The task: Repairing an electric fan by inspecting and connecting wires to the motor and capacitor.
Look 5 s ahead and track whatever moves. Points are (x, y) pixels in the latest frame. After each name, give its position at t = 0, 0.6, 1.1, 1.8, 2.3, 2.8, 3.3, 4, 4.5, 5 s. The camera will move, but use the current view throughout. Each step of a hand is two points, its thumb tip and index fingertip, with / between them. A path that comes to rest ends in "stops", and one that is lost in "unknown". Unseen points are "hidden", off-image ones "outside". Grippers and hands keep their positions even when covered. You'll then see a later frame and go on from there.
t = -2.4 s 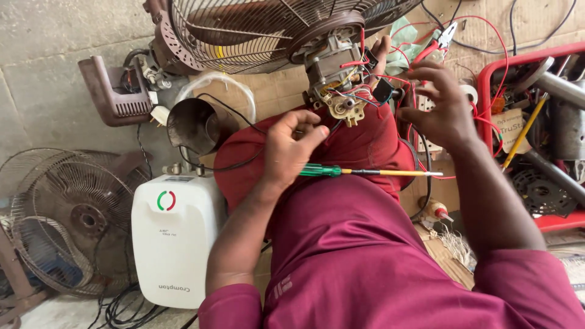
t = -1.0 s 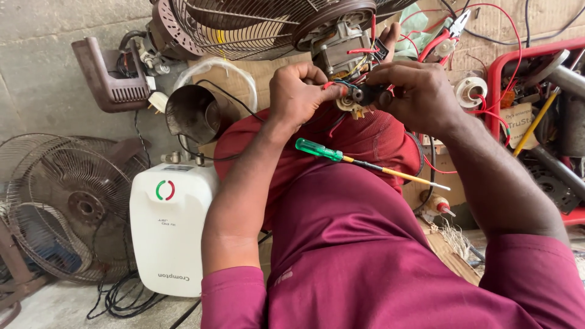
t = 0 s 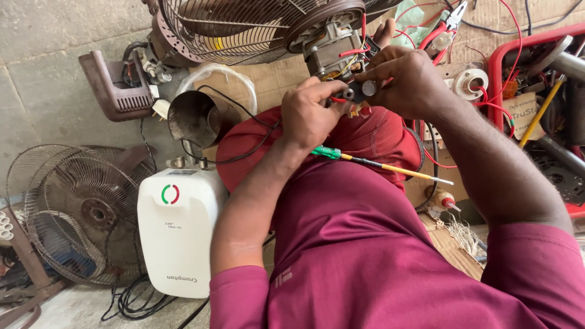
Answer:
left hand: (352, 103)/(345, 81) (357, 105)/(354, 83) (356, 107)/(356, 86) (359, 108)/(357, 83) (356, 107)/(353, 82) (356, 108)/(353, 83) stops
right hand: (370, 99)/(357, 75) (384, 94)/(376, 76) (365, 122)/(375, 99) (374, 109)/(378, 104) (381, 109)/(376, 103) (374, 110)/(367, 116) (391, 102)/(374, 111) (377, 99)/(371, 89) (384, 89)/(380, 80) (377, 89)/(379, 85)

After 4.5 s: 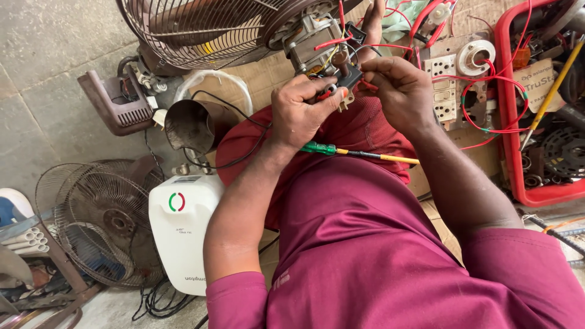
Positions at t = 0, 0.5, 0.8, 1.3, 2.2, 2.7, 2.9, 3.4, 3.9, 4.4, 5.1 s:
black fan capacitor with red leads: (347, 80) (347, 75) (346, 76) (344, 84) (343, 81) (347, 87) (347, 87) (351, 89) (348, 92) stops
left hand: (342, 94)/(335, 78) (339, 88)/(335, 78) (338, 91)/(333, 73) (343, 90)/(336, 68) (342, 93)/(334, 74) (348, 106)/(335, 71) (355, 124)/(333, 67) (352, 95)/(348, 64) (359, 101)/(353, 78) (358, 99)/(351, 74) (354, 109)/(351, 75)
right hand: (371, 75)/(365, 66) (364, 76)/(365, 72) (368, 76)/(363, 61) (356, 88)/(358, 69) (365, 80)/(358, 64) (365, 77)/(361, 70) (366, 77)/(362, 69) (366, 81)/(357, 72) (364, 86)/(364, 87) (362, 86)/(359, 90) (360, 89)/(359, 93)

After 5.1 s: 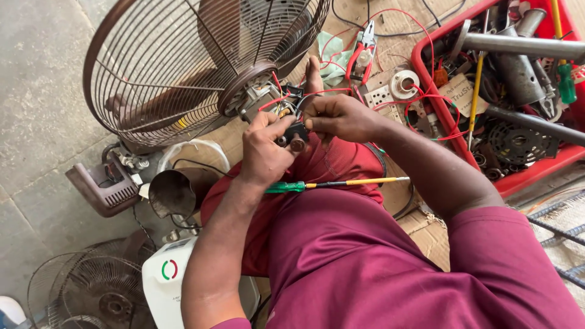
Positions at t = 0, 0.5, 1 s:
left hand: (306, 144)/(295, 117) (260, 141)/(257, 115) (431, 170)/(388, 118)
right hand: (308, 125)/(309, 129) (363, 105)/(347, 110) (372, 117)/(344, 122)

